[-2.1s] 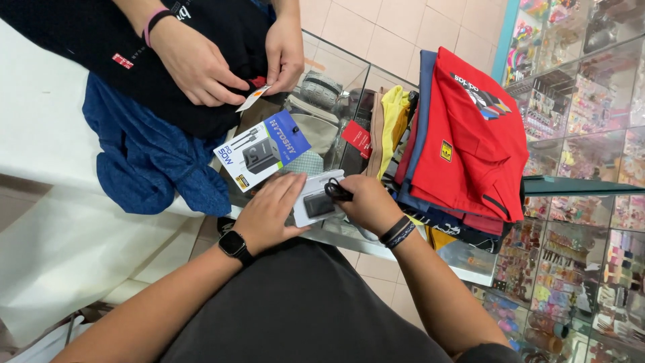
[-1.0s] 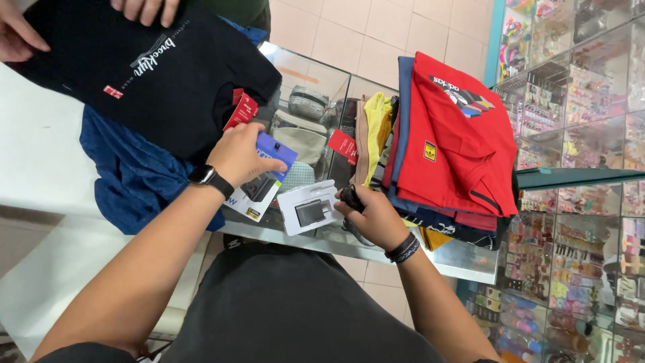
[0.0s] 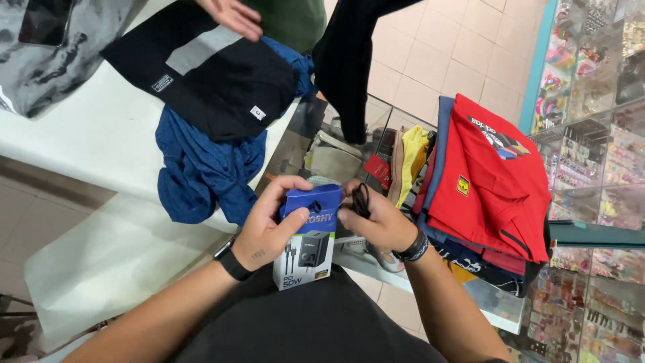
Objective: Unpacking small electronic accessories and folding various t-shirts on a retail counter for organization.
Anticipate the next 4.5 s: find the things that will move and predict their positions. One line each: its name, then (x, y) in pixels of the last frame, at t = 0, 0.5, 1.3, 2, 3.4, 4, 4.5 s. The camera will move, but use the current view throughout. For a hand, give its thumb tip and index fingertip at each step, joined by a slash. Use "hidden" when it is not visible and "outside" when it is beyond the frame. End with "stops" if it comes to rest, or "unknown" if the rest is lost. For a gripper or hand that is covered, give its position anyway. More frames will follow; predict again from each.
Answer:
blue and white charger box: (306, 237) (299, 241) (304, 255) (367, 313) (277, 271) (286, 236) (307, 227)
white tray with black charger: (348, 238) (348, 238) (348, 238) (348, 238) (347, 217) (337, 218) (357, 207)
coiled black cable: (360, 201) (348, 230) (337, 275) (431, 319) (383, 205) (368, 211) (386, 192)
left hand: (308, 212)/(310, 186) (303, 217)/(280, 203) (311, 238)/(311, 212) (379, 320)/(374, 265) (292, 313)/(275, 237) (293, 272)/(295, 209) (320, 269)/(306, 195)
right hand: (337, 210)/(336, 207) (323, 231)/(327, 207) (320, 272)/(340, 240) (409, 316)/(408, 308) (372, 209)/(381, 211) (359, 215)/(367, 215) (375, 197)/(375, 194)

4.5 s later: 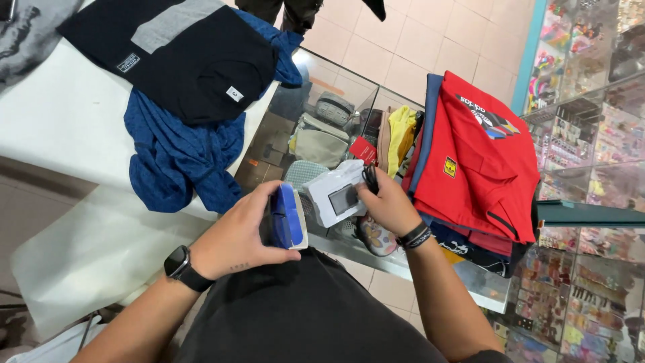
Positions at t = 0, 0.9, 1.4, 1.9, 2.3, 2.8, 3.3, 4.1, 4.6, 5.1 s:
blue and white charger box: (285, 217) (325, 201) (318, 202) (296, 209) (298, 213) (307, 219) (307, 233) (297, 231) (301, 224) (296, 221)
white tray with black charger: (338, 195) (355, 189) (331, 197) (305, 207) (300, 203) (312, 210) hidden hidden hidden hidden
coiled black cable: (370, 178) (375, 173) (366, 188) (359, 193) (327, 202) (337, 201) (313, 218) (295, 210) (298, 203) (294, 199)
left hand: (298, 260)/(283, 183) (332, 228)/(332, 165) (332, 231)/(326, 169) (316, 240)/(291, 187) (309, 232)/(286, 204) (291, 229)/(301, 212) (288, 234)/(297, 227) (285, 229)/(285, 223) (288, 224)/(288, 211) (287, 220)/(291, 212)
right hand: (358, 184)/(358, 180) (364, 181)/(361, 170) (349, 193)/(344, 181) (340, 196)/(338, 182) (320, 214)/(312, 186) (333, 212)/(327, 180) (323, 229)/(315, 201) (308, 220)/(301, 211) (309, 212)/(309, 205) (302, 208)/(301, 204)

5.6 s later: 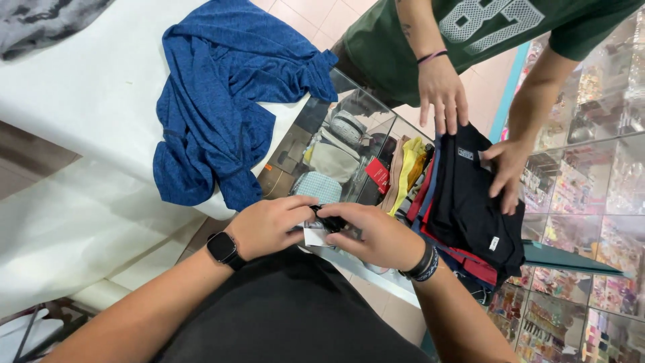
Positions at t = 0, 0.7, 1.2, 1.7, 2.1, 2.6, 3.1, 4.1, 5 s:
blue and white charger box: (314, 232) (316, 230) (317, 225) (312, 225) (318, 229) (311, 226) (303, 218) (317, 227) (328, 237)
left hand: (307, 231)/(306, 222) (308, 231)/(310, 218) (305, 227)/(319, 201) (300, 224)/(307, 214) (309, 234)/(304, 219) (306, 233)/(314, 200) (297, 223)/(306, 199) (306, 233)/(315, 200) (320, 242)/(322, 229)
right hand: (331, 238)/(317, 214) (318, 229)/(338, 227) (318, 214)/(311, 211) (327, 218)/(309, 200) (324, 230)/(308, 204) (322, 233)/(312, 222) (314, 222)/(299, 212) (324, 225)/(330, 216) (335, 256)/(348, 230)

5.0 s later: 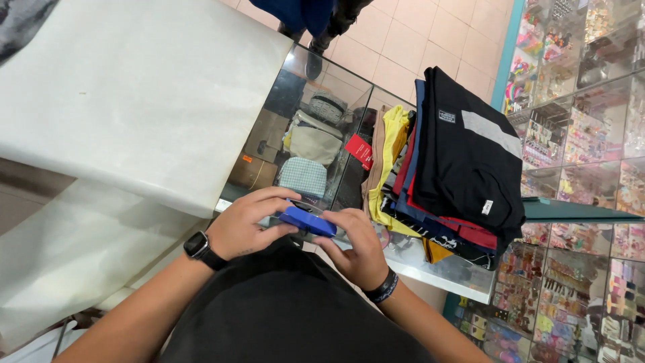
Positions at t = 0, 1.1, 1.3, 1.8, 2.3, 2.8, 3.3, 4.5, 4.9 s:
blue and white charger box: (305, 221) (311, 205) (304, 203) (312, 211) (305, 227) (302, 234) (307, 247) (296, 218) (306, 218)
left hand: (298, 227)/(298, 213) (312, 226)/(304, 188) (293, 212)/(306, 192) (306, 229)/(308, 192) (301, 195)/(304, 170) (288, 196)/(300, 173) (299, 194)/(312, 193) (276, 187)/(282, 178) (285, 192)/(288, 186)
right hand: (314, 239)/(324, 211) (347, 193)/(331, 178) (333, 220)/(329, 220) (333, 219)/(349, 189) (343, 207)/(339, 194) (339, 210)/(331, 208) (341, 217)/(338, 200) (301, 252)/(300, 224) (319, 234)/(315, 223)

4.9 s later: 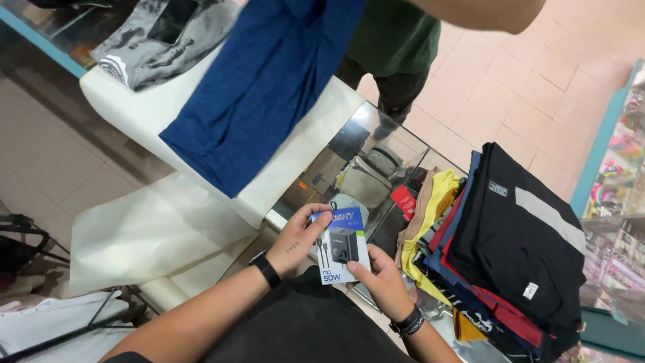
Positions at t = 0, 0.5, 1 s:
blue and white charger box: (341, 245) (323, 237) (300, 245)
left hand: (329, 215)/(333, 212) (307, 210)/(324, 217) (290, 223)/(301, 218)
right hand: (349, 263)/(348, 253) (326, 289)/(341, 254) (292, 251)/(307, 228)

